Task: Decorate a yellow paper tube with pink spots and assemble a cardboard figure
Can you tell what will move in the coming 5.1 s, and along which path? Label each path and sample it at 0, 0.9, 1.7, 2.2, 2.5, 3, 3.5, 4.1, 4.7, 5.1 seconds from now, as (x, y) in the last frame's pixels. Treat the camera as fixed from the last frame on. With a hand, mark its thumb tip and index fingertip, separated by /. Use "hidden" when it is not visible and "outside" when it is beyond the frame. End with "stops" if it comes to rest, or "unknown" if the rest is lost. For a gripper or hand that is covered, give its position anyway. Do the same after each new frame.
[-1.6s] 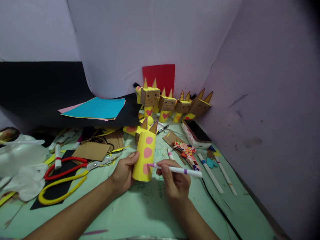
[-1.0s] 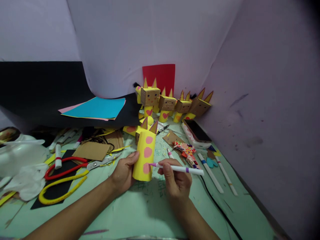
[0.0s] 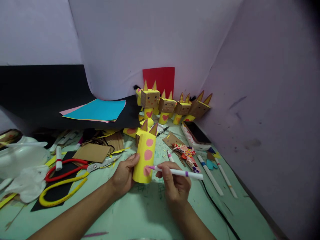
white marker with purple bands: (178, 172) (180, 171) (178, 171) (180, 172) (177, 173) (176, 173) (173, 174) (172, 176) (178, 174) (173, 176)
right hand: (163, 168)/(157, 169) (165, 166)/(158, 168) (165, 166)/(158, 168) (166, 167)/(159, 169) (164, 168)/(158, 170) (162, 169)/(156, 170) (158, 170)/(151, 170) (158, 172)/(152, 172) (165, 170)/(157, 172) (160, 173)/(153, 174)

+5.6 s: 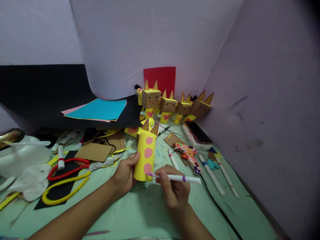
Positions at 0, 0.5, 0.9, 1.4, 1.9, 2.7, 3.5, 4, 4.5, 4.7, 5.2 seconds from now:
yellow tube with pink spots: (146, 157) (144, 155) (145, 156) (146, 156) (150, 164) (153, 161) stops
white marker with purple bands: (175, 177) (176, 175) (179, 173) (181, 169) (172, 165) stops
left hand: (143, 152)/(147, 153) (140, 152)/(147, 152) (141, 152)/(147, 151) (142, 153)/(148, 152) (150, 156)/(154, 154) stops
right hand: (161, 173)/(154, 175) (165, 170)/(158, 171) (165, 170)/(159, 171) (174, 157)/(171, 152) (161, 159)/(162, 149) stops

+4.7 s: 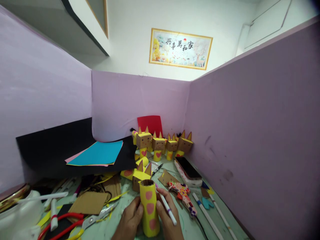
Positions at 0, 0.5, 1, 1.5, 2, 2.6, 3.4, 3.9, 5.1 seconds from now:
left hand: (145, 202)/(150, 196) (146, 201)/(149, 196) (146, 202)/(150, 200) (147, 203)/(150, 201) (146, 202)/(150, 201) (146, 204)/(149, 212) (146, 203)/(149, 212) (145, 203)/(147, 213) (145, 203)/(145, 219)

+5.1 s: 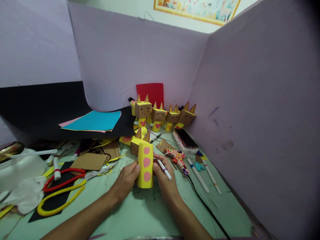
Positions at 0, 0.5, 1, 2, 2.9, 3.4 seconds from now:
yellow tube with pink spots: (146, 165) (147, 166) (147, 168) (148, 167) (157, 168) (157, 168)
white marker with purple bands: (164, 169) (164, 169) (163, 169) (167, 178) (161, 173) (151, 181)
white marker cap: hidden hidden hidden (132, 166) (139, 182) (128, 184)
left hand: (142, 164)/(141, 175) (143, 165)/(145, 164) unknown
right hand: (154, 163)/(153, 157) (154, 164)/(154, 157) (154, 165)/(154, 157) (157, 173)/(150, 173) (153, 168)/(150, 179) (140, 177)/(140, 183)

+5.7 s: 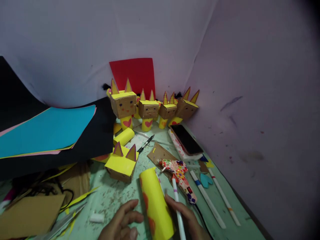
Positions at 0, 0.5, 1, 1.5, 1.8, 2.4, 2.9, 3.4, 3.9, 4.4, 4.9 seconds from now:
yellow tube with pink spots: hidden (140, 209) (145, 221) (141, 228) (140, 232) (140, 228) (145, 231) (139, 229) (140, 223) stops
white marker with purple bands: hidden (158, 215) (230, 210) (227, 203) (219, 201) stops
white marker with pink bands: hidden (160, 197) (160, 197) (160, 197) (160, 197) (168, 195) (174, 203) (176, 198) (196, 195) (152, 236) (142, 235)
white marker cap: hidden (155, 200) (217, 174) (223, 177) (211, 175) stops
white marker cap: (97, 218) (97, 218) (97, 218) (97, 218) (97, 218) (97, 218) (97, 218) (97, 218) (100, 219) (102, 220) (113, 237)

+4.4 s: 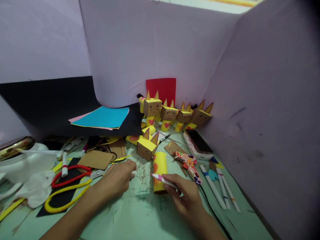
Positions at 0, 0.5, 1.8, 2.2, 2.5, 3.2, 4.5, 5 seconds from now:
white marker with pink bands: (167, 183) (161, 182) (78, 151) (73, 151) (79, 154) stops
white marker cap: (134, 173) (143, 177) (91, 142) (81, 145) (88, 143) stops
cardboard box head with pointed ears: (147, 147) (147, 147) (147, 147) (147, 147) (147, 147) (147, 148) (162, 137) (158, 139)
short yellow tube with pink heart: (133, 139) (133, 139) (133, 139) (133, 139) (133, 139) (133, 139) (140, 153) (147, 149)
left hand: (134, 173)/(135, 177) (146, 178)/(149, 181) (71, 156)/(75, 151) (81, 151)/(70, 147) (116, 150)/(117, 147) (133, 138)/(132, 143) (134, 155)/(130, 138) (150, 151)/(142, 141)
right hand: (167, 185)/(162, 179) (165, 187)/(158, 182) (171, 174)/(174, 166) (165, 173)/(171, 163) (159, 168)/(168, 159) (149, 151)/(158, 139) (163, 139)/(173, 131) (160, 143)/(168, 134)

